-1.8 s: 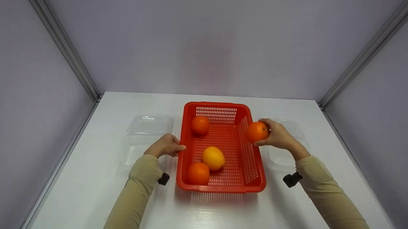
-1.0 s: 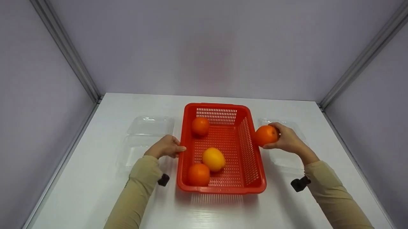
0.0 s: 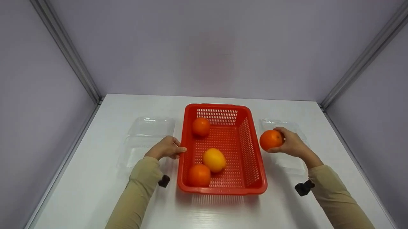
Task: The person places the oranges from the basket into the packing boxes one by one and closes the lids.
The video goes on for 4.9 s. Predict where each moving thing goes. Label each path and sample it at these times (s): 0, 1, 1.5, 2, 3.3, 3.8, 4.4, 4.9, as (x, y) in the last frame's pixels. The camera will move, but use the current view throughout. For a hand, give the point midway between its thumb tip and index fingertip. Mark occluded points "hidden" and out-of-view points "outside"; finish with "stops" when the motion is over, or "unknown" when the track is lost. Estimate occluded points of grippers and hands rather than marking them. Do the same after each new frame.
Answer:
deep orange-colored orange: (271, 140) (275, 144) (277, 146) (278, 147) (280, 150) stops
right hand: (270, 139) (273, 143) (276, 145) (276, 146) (279, 150) stops

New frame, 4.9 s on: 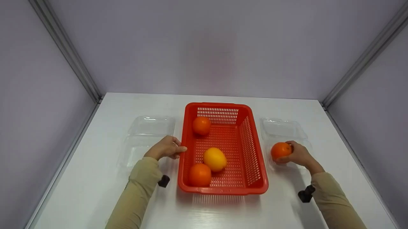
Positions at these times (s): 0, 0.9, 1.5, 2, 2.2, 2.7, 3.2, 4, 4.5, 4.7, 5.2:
right hand: (279, 151) (278, 152) (279, 147) (281, 142) (283, 142) (285, 138) (281, 137) (270, 134) (261, 134) (258, 134) (254, 134)

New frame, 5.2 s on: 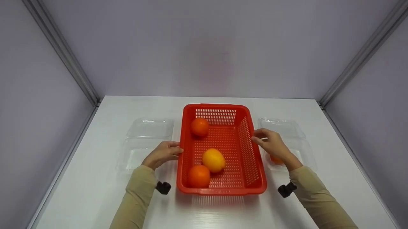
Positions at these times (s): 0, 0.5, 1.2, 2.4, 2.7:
right hand: (252, 135) (248, 135) (238, 136) (227, 136) (225, 137)

